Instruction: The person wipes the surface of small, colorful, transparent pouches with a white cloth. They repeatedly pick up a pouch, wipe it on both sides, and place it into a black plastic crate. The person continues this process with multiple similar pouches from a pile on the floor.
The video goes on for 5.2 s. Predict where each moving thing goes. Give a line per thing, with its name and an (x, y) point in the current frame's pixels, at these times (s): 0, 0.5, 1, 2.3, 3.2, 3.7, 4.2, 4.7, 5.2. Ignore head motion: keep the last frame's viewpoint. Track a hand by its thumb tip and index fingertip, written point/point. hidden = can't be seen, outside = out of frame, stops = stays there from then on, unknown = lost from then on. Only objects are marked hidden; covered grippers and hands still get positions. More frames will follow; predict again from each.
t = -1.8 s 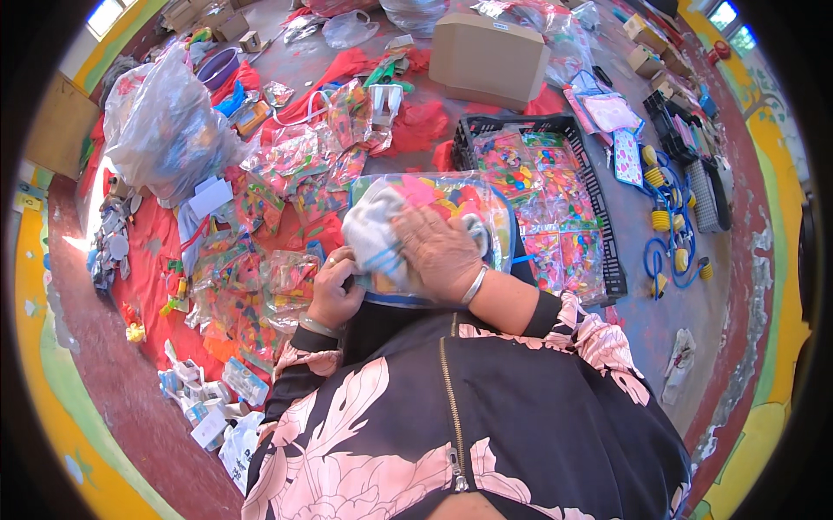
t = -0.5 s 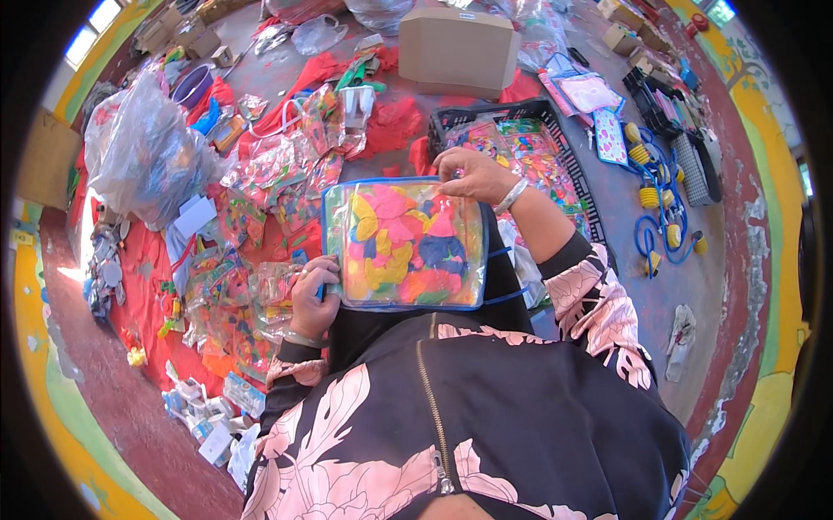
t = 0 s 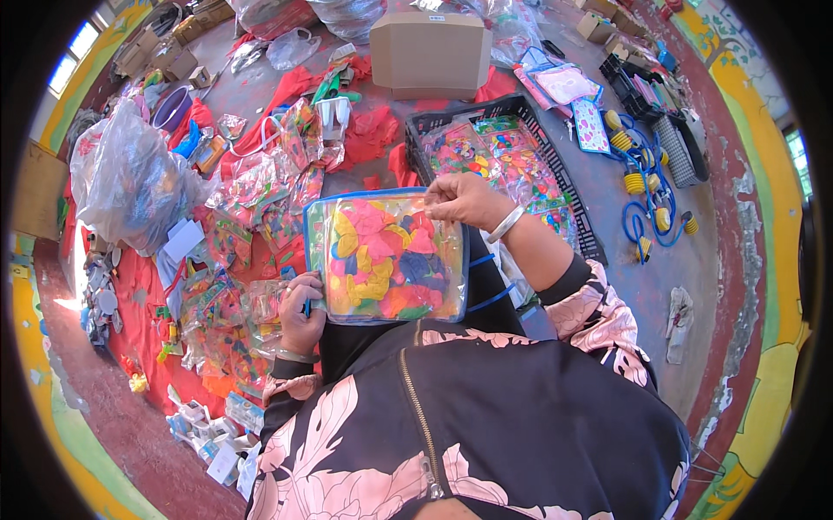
white cloth with blue stripes: (510, 272) (510, 272) (510, 272) (510, 272) (510, 272) (511, 193) (626, 201) (706, 236) (686, 251)
clear pouch of colorful balloons: (393, 257) (386, 260) (385, 259) (509, 118) (507, 147) stops
left hand: (319, 302)/(318, 297) (318, 303)/(319, 298) (317, 304)/(317, 298) (339, 306)/(334, 282) (334, 300)/(330, 276) (336, 300)/(333, 275) (321, 311)/(314, 287) (302, 303)/(299, 282) (306, 295)/(304, 282)
right hand: (423, 213)/(427, 210) (426, 244)/(421, 235) (432, 209)/(430, 205) (519, 138)/(514, 136) (508, 174)/(511, 164) (491, 267)/(498, 271) (666, 188)/(653, 177) (726, 246)/(723, 246) (730, 225)/(724, 221)

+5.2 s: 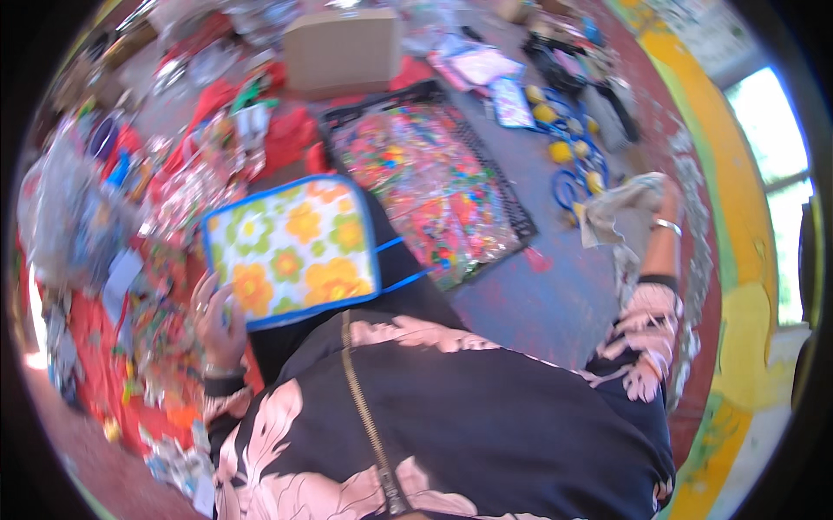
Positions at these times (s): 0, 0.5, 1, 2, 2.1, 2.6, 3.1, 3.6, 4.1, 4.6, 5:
white cloth with blue stripes: (618, 205) (332, 127) (81, 344) (208, 268) (211, 260) (214, 250) (192, 268) (139, 320) (215, 334) (260, 288) (193, 303)
clear pouch of colorful balloons: hidden hidden hidden (221, 327) (224, 327) (216, 325) (178, 328) (139, 293) (242, 237) (268, 229) (257, 246)
floral mat with blue trim: (293, 251) (253, 273) (253, 273) (284, 260) (286, 256) (286, 260) (268, 264) (223, 279) (249, 299) stops
left hand: (232, 302)/(228, 290) (219, 245)/(176, 181) (194, 273)/(208, 235) (230, 345)/(232, 344) (232, 339)/(236, 340) (214, 329)/(213, 333) (182, 336)/(180, 331) (107, 337)/(102, 329) (170, 257)/(171, 250) (231, 271)/(227, 250) (209, 252)/(206, 241)
right hand: (666, 176)/(659, 173) outside (231, 147)/(239, 83) (331, 250)/(316, 237) (331, 249)/(318, 233) (327, 261)/(320, 238) (322, 264)/(322, 246) (308, 223)/(307, 221) (271, 230)/(274, 240) (315, 211)/(319, 222) (300, 226)/(296, 222)

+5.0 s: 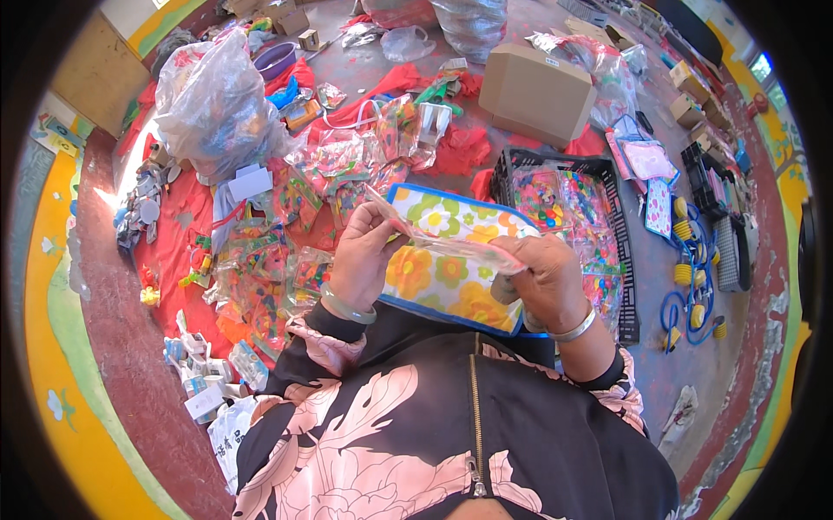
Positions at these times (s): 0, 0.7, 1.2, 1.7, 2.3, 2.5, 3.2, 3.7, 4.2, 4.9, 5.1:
white cloth with blue stripes: (512, 294) (534, 300) (557, 314) (567, 307) (537, 317) (506, 309) (551, 281) (591, 261) (612, 274) (454, 218) (488, 222)
clear pouch of colorful balloons: (445, 242) (469, 207) (484, 240) (493, 258) (459, 215) (442, 215) (457, 261) (460, 260) (462, 261) (468, 263) (454, 262)
left hand: (390, 220)/(392, 209) (382, 219)/(385, 234) (427, 221)/(417, 188) (451, 216)/(448, 214) (374, 110)/(378, 113) (348, 117)/(356, 113) (391, 246)/(392, 240) (402, 224)/(402, 230) (401, 219)/(399, 221) (392, 218)/(398, 218) (394, 219)/(399, 220)
right hand: (504, 250)/(497, 243) (549, 217)/(529, 224) (546, 243)/(534, 261) (549, 255)/(533, 253) (530, 268)/(515, 258) (509, 243)/(498, 242) (529, 236)/(532, 245) (543, 286)/(527, 279) (549, 268)/(544, 266) (419, 275)/(417, 235) (459, 262)/(462, 224)

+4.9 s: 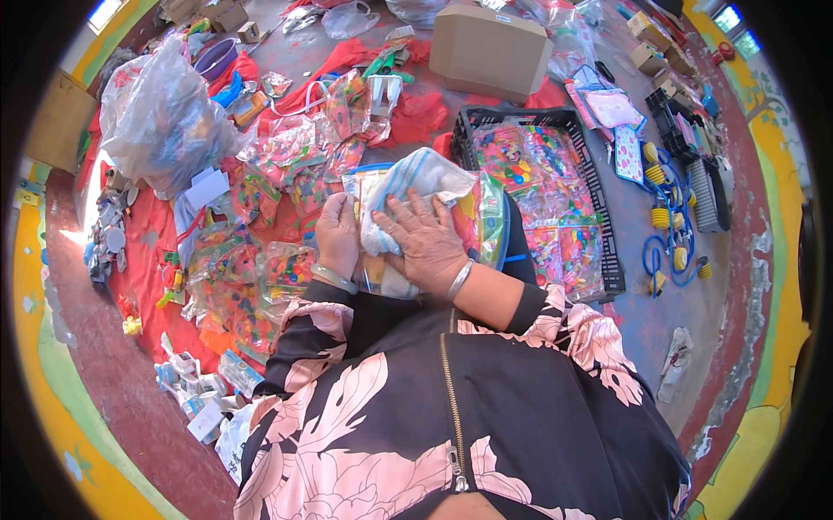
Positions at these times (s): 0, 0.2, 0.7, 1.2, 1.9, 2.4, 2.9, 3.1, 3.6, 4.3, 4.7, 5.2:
white cloth with blue stripes: (414, 188) (451, 188) (518, 230) (531, 230) (574, 199) (557, 246) (387, 250) (395, 245) (460, 215) (387, 210) (383, 217) (508, 216)
clear pouch of colorful balloons: (436, 234) (421, 235) (428, 231) (422, 232) (444, 139) (428, 226) (435, 219) (437, 222) (428, 225) (417, 225) (434, 213) (428, 213)
left hand: (349, 199)/(355, 198) (351, 200)/(357, 200) (348, 198)/(356, 202) (353, 186)/(357, 191) (304, 158)/(311, 153) (343, 238)/(348, 236) (359, 227)/(360, 212) (363, 240)/(364, 219) (363, 250)/(362, 229) (354, 206)/(359, 204) (352, 213)/(358, 213) (351, 215)/(357, 215)
right hand: (386, 254)/(377, 214) (426, 235)/(424, 194) (528, 232)/(522, 218) (511, 175)/(503, 161) (589, 150)/(579, 133) (522, 275)/(519, 273) (388, 260)/(373, 226) (383, 262)/(368, 227) (467, 198)/(456, 172) (393, 218)/(382, 174) (382, 216)/(373, 188) (514, 181)/(505, 170)

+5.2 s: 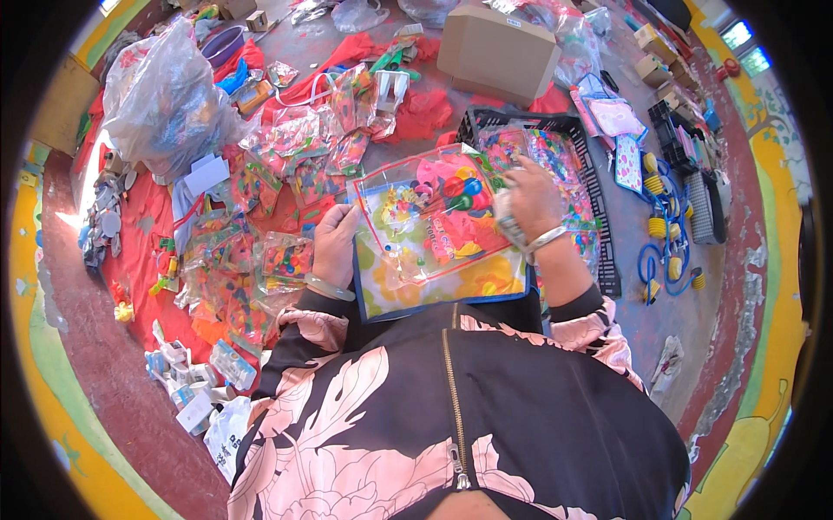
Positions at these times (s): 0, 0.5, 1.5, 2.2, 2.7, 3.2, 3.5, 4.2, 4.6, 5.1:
white cloth with blue stripes: (510, 218) (520, 195) (558, 227) (546, 221) (575, 255) (561, 274) (592, 280) (636, 290) (677, 268) (604, 222)
clear pouch of colorful balloons: (432, 211) (434, 215) (451, 234) (450, 235) (452, 237) (451, 233) (470, 214) (528, 206) (646, 180) (603, 189)
left hand: (354, 209)/(361, 210) (356, 207)/(362, 211) (369, 206)/(376, 211) (369, 211)/(375, 215) (374, 218)/(375, 222) (373, 242)/(375, 243) (346, 217)/(355, 214) (394, 183)/(407, 193) (396, 178)/(409, 192) (368, 203)/(379, 214)
right hand: (518, 184)/(510, 172) (481, 163)/(485, 154) (525, 187)/(526, 191) (512, 170)/(513, 179) (541, 210)/(542, 214) (527, 226)/(525, 229) (580, 215)/(564, 213) (638, 190)/(623, 179) (711, 186)/(695, 178) (629, 181)/(619, 183)

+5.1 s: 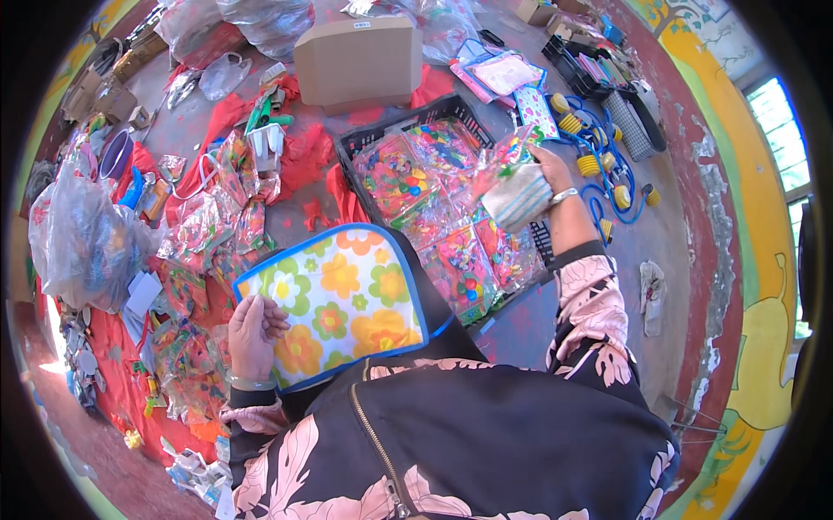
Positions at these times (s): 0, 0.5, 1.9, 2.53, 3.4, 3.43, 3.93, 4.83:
white cloth with blue stripes: (518, 196) (480, 210) (355, 308) (348, 299) (324, 334) (323, 336) (362, 337) (374, 344)
clear pouch of colorful balloons: (505, 162) (460, 211) hidden hidden hidden hidden hidden hidden
clear pouch of colorful balloons: (233, 350) (233, 350) (233, 350) (235, 347) (135, 376) (133, 373) (225, 349) (243, 335)
floral mat with blue trim: (333, 305) (333, 305) (318, 298) (328, 288) (272, 333) (268, 335) (335, 322) hidden
left hand: (254, 299)/(268, 305) (247, 305)/(262, 307) (259, 375)/(261, 371) (263, 355)/(262, 359) (188, 379)/(174, 365) (191, 378)/(176, 363) (264, 372)/(255, 350) (234, 352)/(220, 327)
right hand: (530, 143)/(520, 148) (489, 180)/(493, 191) (355, 291)/(347, 275) (353, 286)/(350, 270) (316, 313)/(296, 298) (303, 320)/(286, 295) (318, 295)/(309, 270) (342, 299)/(333, 287)

